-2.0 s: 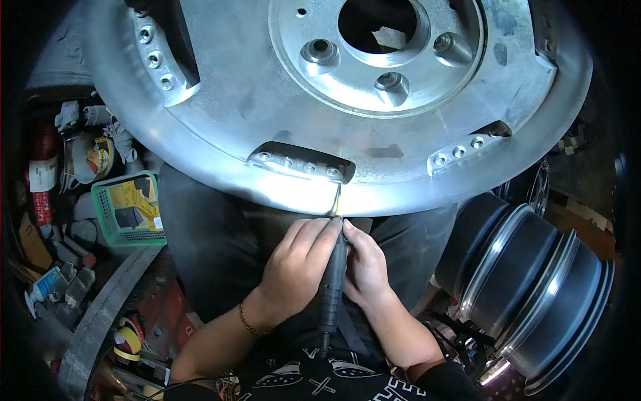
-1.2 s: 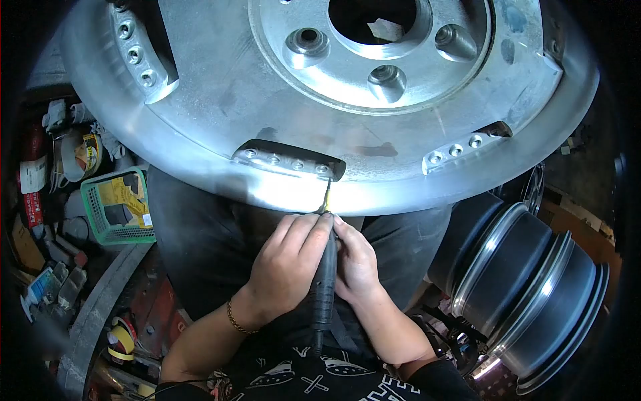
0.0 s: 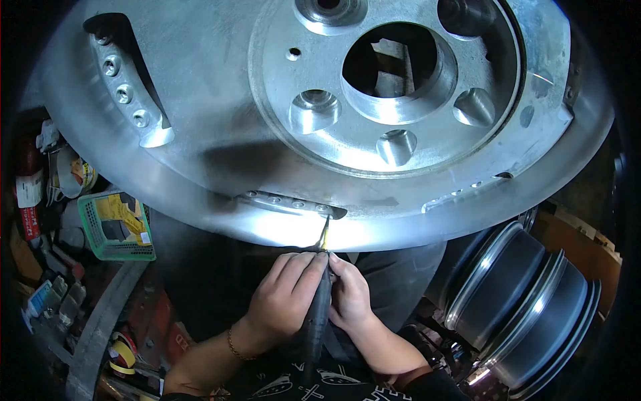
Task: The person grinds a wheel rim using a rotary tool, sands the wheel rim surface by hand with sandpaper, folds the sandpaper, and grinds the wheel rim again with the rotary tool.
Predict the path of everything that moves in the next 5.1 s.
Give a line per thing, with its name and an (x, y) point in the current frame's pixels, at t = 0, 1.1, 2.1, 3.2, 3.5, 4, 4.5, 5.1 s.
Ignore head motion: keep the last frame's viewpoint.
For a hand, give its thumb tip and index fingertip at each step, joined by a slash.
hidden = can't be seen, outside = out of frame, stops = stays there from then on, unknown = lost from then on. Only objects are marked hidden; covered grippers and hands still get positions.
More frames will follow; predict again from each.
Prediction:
black rotary tool with yellow tip: (319, 299) (323, 298) (335, 296) stops
left hand: (323, 282)/(321, 257) (321, 288)/(321, 259) (329, 291)/(337, 262) (330, 292)/(340, 263) unknown
right hand: (335, 253)/(321, 266) (334, 246)/(315, 261) (344, 254)/(324, 251) (350, 256)/(328, 255) (345, 256)/(324, 254) stops

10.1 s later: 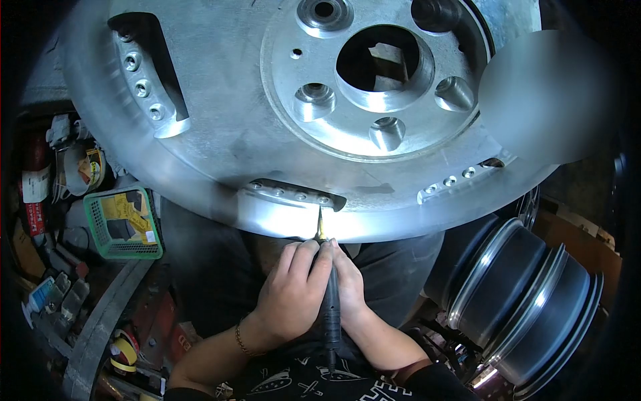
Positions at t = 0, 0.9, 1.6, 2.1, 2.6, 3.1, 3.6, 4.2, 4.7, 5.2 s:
right hand: (341, 240)/(317, 243) (339, 240)/(314, 246) (347, 242)/(323, 247) (348, 244)/(325, 246) (343, 245)/(320, 248) (346, 246)/(323, 251) (353, 247)/(329, 252) stops

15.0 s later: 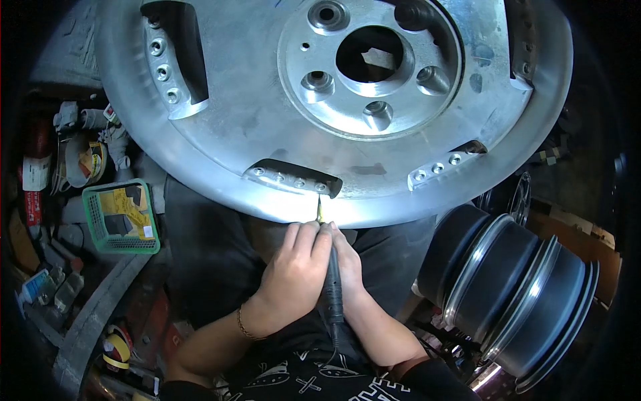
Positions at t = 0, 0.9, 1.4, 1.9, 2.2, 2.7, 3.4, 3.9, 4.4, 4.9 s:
black rotary tool with yellow tip: (333, 271) (329, 267) (333, 272) (330, 274) (330, 274) (324, 272) (326, 269) (322, 268) (252, 299) (224, 322)
left hand: (321, 257)/(327, 228) (322, 256)/(330, 228) (321, 262)/(329, 232) (325, 266)/(330, 234) (322, 266)/(327, 234) (317, 265)/(320, 232) (320, 264)/(321, 230) (312, 257)/(318, 228) (267, 294)/(261, 276) (224, 295)/(205, 292)
right hand: (339, 221)/(316, 226) (337, 224)/(316, 229) (342, 227)/(319, 235) (338, 231)/(317, 232) (337, 231)/(317, 232) (332, 226)/(309, 234) (331, 226)/(311, 230) (330, 223)/(308, 233) (284, 322)/(289, 302) (264, 361)/(257, 337)

